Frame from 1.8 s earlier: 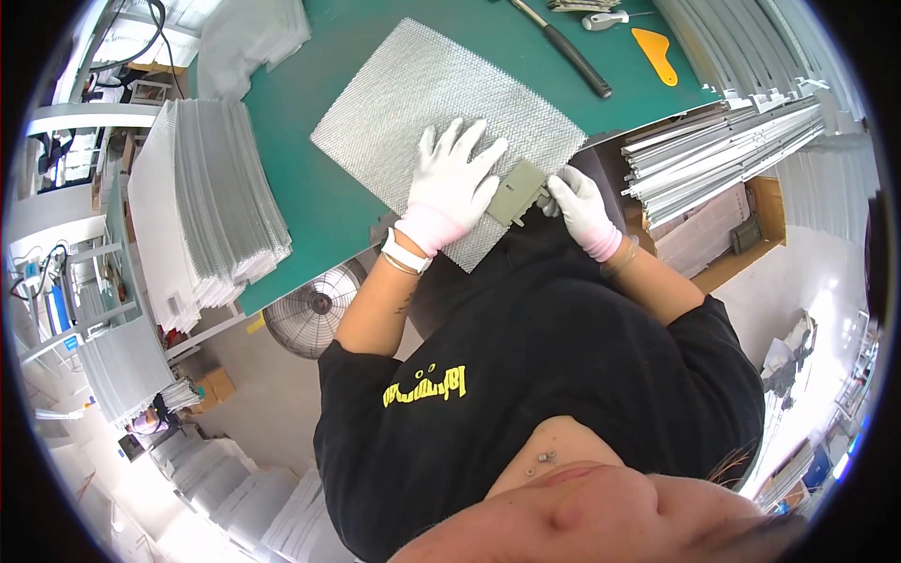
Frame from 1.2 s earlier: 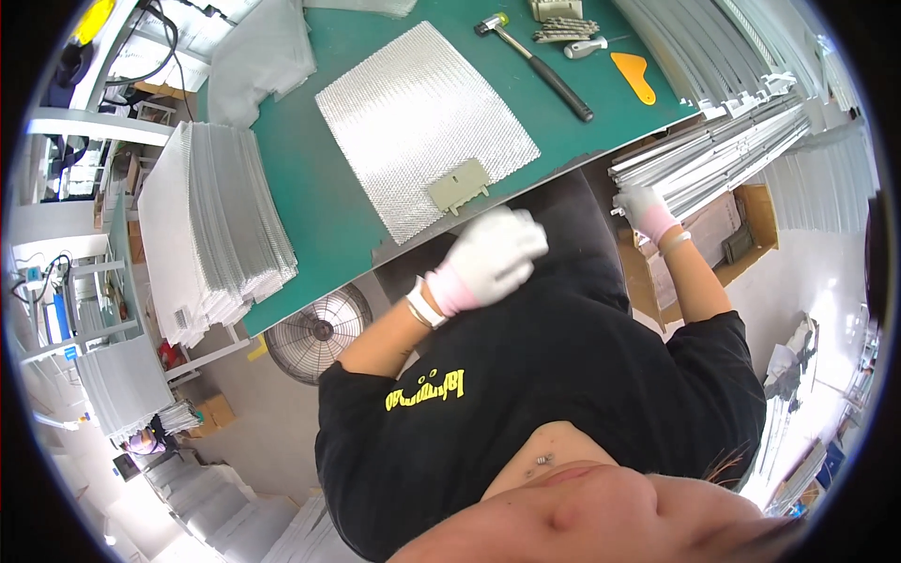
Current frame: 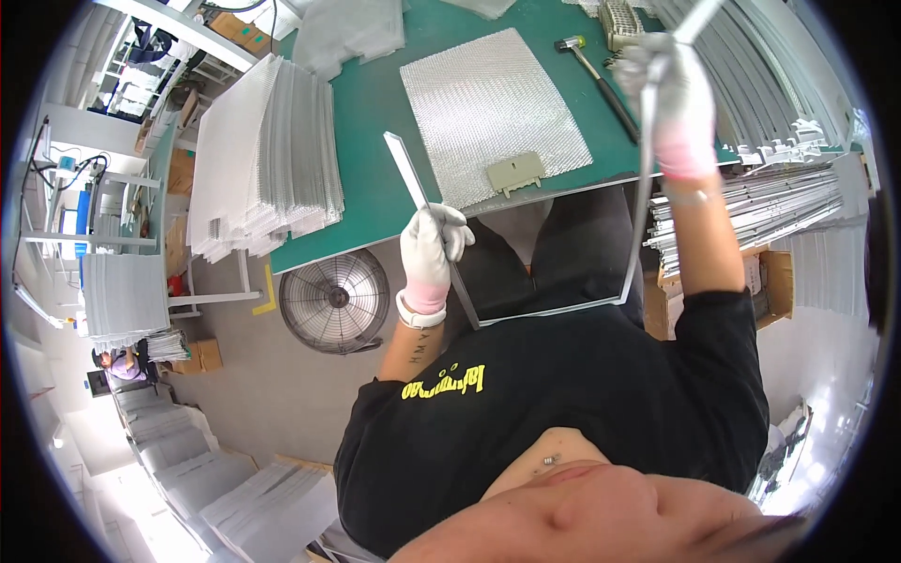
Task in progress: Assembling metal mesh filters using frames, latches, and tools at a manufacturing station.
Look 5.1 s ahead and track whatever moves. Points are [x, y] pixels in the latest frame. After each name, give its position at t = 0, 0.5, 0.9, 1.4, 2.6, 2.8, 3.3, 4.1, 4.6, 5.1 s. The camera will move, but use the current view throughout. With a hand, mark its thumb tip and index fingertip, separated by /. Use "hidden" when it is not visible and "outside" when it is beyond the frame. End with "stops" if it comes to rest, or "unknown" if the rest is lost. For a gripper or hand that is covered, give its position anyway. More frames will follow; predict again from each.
silver metal mesh sheet with latch: [494, 115] [503, 135] [485, 91] [482, 81] [495, 79] [506, 81] [486, 53] outside outside outside
bendable aluminum frame strip: [549, 311] [601, 251] [600, 208] [597, 207] [624, 203] [632, 207] [644, 231] [491, 195] [500, 167] [502, 166]
left hand: [420, 211]/[460, 221] [542, 220]/[557, 209] [552, 133]/[561, 130] [558, 115]/[562, 109] [420, 143]/[436, 125] [443, 148]/[436, 123] [408, 200]/[399, 168] [289, 138]/[269, 103] [370, 89]/[357, 71] [321, 73]/[310, 50]
right hand: [670, 41]/[654, 55] [571, 158]/[566, 163] [596, 194]/[592, 159] [592, 196]/[589, 163] [578, 104]/[571, 105] [593, 105]/[580, 95] [611, 119]/[593, 96] [554, 11]/outside [573, 27]/outside [578, 8]/outside

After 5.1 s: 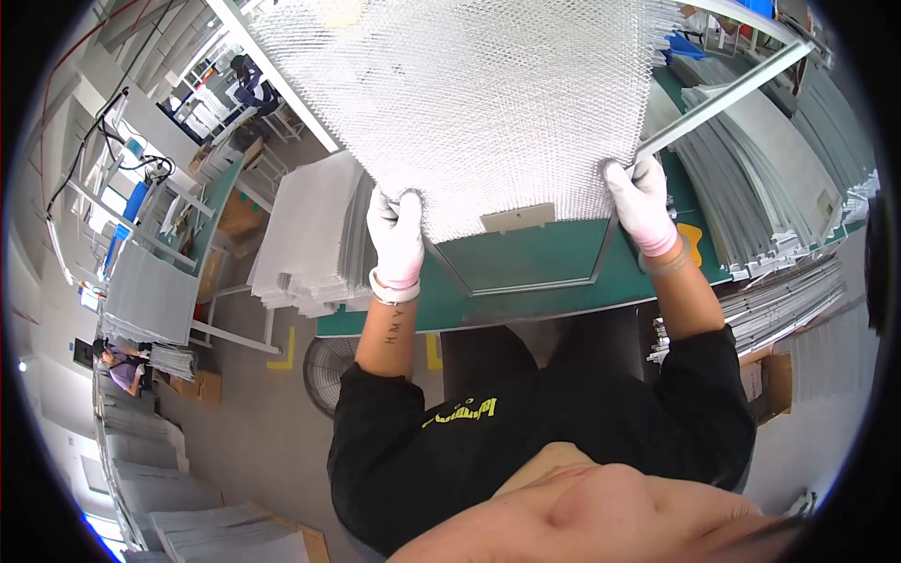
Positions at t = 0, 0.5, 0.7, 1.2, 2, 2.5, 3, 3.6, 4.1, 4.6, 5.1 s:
silver metal mesh sheet with latch: [486, 110] [493, 125] [498, 131] [513, 201] [522, 208] [535, 306] [552, 359] [551, 372] [546, 340] [548, 362] [531, 240]
bendable aluminum frame strip: [532, 287] [528, 283] [526, 283] [524, 282] [525, 278] [507, 256] [529, 273] [574, 267] [557, 266] [568, 264] [529, 229]
left hand: [414, 194]/[407, 172] [429, 198]/[421, 188] [436, 209]/[428, 199] [459, 247]/[453, 225] [459, 237]/[453, 219] [460, 337]/[480, 327] [471, 320]/[488, 300] [565, 295]/[579, 283] [531, 284]/[540, 272] [545, 291]/[557, 280] [429, 286]/[430, 281]
right hand: [598, 169]/[597, 160] [607, 170]/[611, 167] [604, 178]/[602, 159] [600, 213]/[597, 187] [606, 212]/[602, 193] [655, 287]/[647, 275] [670, 352]/[654, 346] [662, 376]/[666, 356] [644, 311]/[648, 302] [641, 350]/[652, 341] [626, 225]/[621, 212]

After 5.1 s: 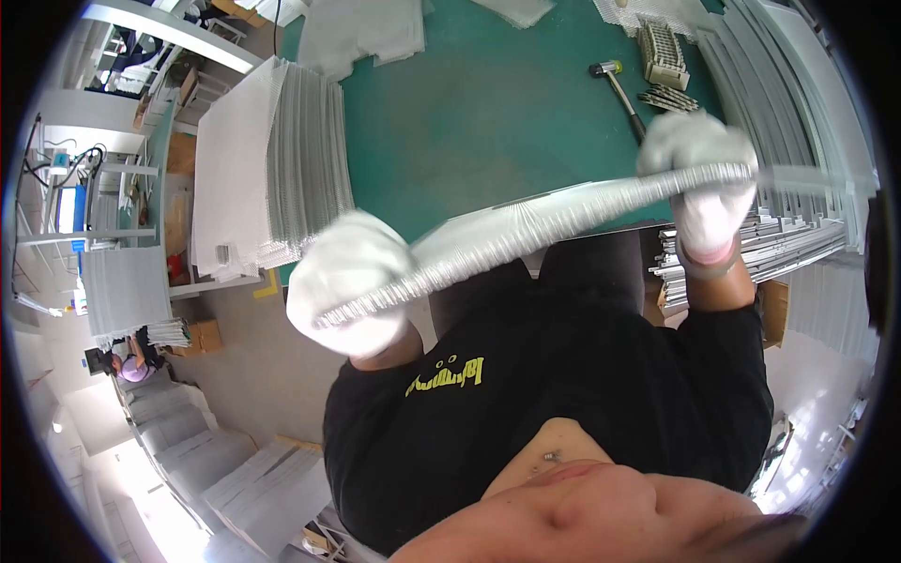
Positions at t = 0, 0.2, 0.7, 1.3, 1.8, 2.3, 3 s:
silver metal mesh sheet with latch: [532, 222] [504, 198] [505, 157] [498, 199] [471, 212] [467, 191] [449, 197]
bendable aluminum frame strip: [528, 201] [503, 190] [512, 222] [482, 138] [442, 142] [428, 118] [414, 121]
left hand: [370, 325]/[374, 287] [386, 288]/[378, 252] [366, 186]/[354, 177] [383, 182]/[376, 173] [385, 168]/[287, 165] [371, 157]/[304, 154] [347, 160]/[286, 152]
right hand: [685, 194]/[676, 167] [672, 171]/[650, 156] [645, 106]/[689, 20] [665, 118]/[589, 107] [576, 148]/[505, 130] [573, 124]/[473, 108] [554, 118]/[460, 110]

